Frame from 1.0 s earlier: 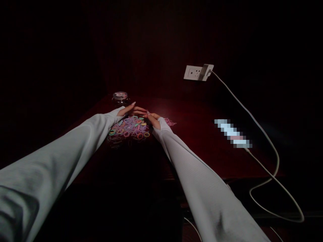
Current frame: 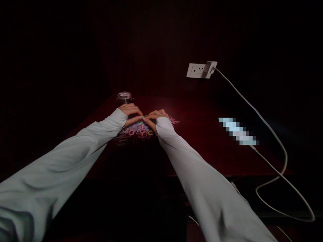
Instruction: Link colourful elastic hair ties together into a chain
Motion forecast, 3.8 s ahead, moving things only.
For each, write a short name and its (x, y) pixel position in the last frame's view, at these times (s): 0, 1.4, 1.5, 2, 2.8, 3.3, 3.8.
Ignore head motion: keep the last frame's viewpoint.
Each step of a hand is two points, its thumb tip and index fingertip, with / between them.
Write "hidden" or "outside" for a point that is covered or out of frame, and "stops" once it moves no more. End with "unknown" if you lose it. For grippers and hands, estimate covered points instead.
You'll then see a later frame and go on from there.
pink hair tie: (143, 118) (142, 114) (141, 112) (144, 115) (144, 113) (147, 110) (177, 111)
left hand: (143, 116)/(142, 119) (136, 108)/(136, 112) (134, 106)/(134, 109) (141, 112)/(139, 116) (140, 110)/(138, 115) (137, 109)/(135, 114) (138, 110)/(133, 115)
right hand: (139, 118)/(141, 121) (143, 115)/(144, 119) (144, 114)/(144, 119) (141, 115)/(141, 117) (143, 111)/(143, 115) (149, 108)/(148, 112) (179, 107)/(177, 110)

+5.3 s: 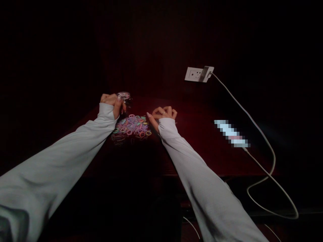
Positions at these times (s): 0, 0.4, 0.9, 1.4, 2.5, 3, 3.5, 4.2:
left hand: (120, 95)/(123, 112) (119, 95)/(122, 111) (128, 100)/(126, 112) (129, 102)/(126, 111) (139, 120)/(141, 119) (140, 115)/(140, 115) (141, 118)/(142, 117) (140, 120)/(140, 117)
right hand: (144, 116)/(146, 119) (135, 126)/(139, 116) (140, 119)/(140, 118) (130, 117)/(132, 116) (149, 105)/(146, 115) (148, 107)/(146, 118) stops

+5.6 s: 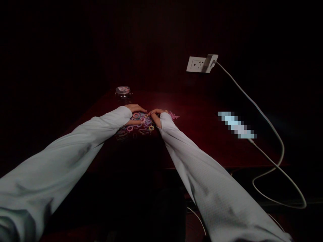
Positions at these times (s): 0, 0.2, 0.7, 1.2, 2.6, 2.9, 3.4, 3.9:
left hand: (145, 125)/(148, 114) (145, 119)/(146, 114) (143, 112)/(142, 111) (140, 111)/(143, 106) (142, 109)/(140, 110) (143, 113)/(143, 113) (142, 109)/(142, 111) (143, 110)/(142, 113)
right hand: (149, 112)/(147, 116) (149, 113)/(148, 117) (148, 114)/(147, 117) (146, 120)/(145, 118) (147, 117)/(147, 118) (145, 115)/(147, 118) (145, 120)/(145, 119) (141, 117)/(143, 116)

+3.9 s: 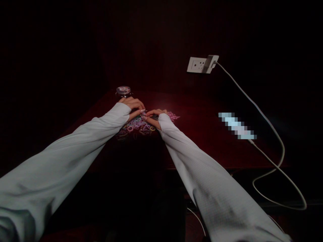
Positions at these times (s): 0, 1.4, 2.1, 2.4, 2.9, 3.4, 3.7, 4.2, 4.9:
left hand: (144, 110)/(143, 113) (144, 111)/(143, 114) (141, 111)/(138, 112) (141, 111)/(140, 110) (139, 107)/(137, 108) (131, 102)/(130, 108) (128, 99)/(129, 108) (133, 108)/(127, 110) (131, 104)/(123, 115)
right hand: (142, 117)/(143, 117) (143, 113)/(144, 116) (144, 121)/(143, 117) (145, 123)/(144, 121) (145, 117)/(146, 117) (144, 112)/(146, 116) (142, 113)/(145, 115) (149, 103)/(150, 112) (144, 105)/(148, 116)

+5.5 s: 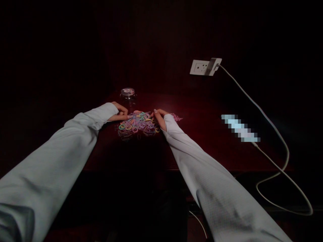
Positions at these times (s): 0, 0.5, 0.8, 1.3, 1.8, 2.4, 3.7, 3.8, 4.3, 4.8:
left hand: (131, 115)/(120, 119) (133, 122)/(124, 123) (134, 126)/(129, 123) (134, 120)/(129, 122) (137, 117)/(132, 118) (132, 121)/(126, 121) (134, 120)/(127, 122) (134, 122)/(127, 123) (135, 118)/(128, 121) (143, 115)/(137, 119)

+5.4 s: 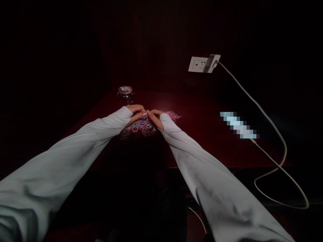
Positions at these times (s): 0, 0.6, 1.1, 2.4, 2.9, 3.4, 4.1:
left hand: (147, 113)/(143, 117) (148, 113)/(143, 117) (146, 116)/(140, 119) (147, 113)/(146, 116) (145, 111)/(142, 115) (142, 112)/(139, 115) (138, 127)/(137, 112)
right hand: (141, 109)/(146, 119) (139, 112)/(147, 120) (142, 110)/(148, 117) (141, 110)/(146, 116) (141, 110)/(147, 117) (142, 111)/(147, 116) (148, 106)/(150, 113)

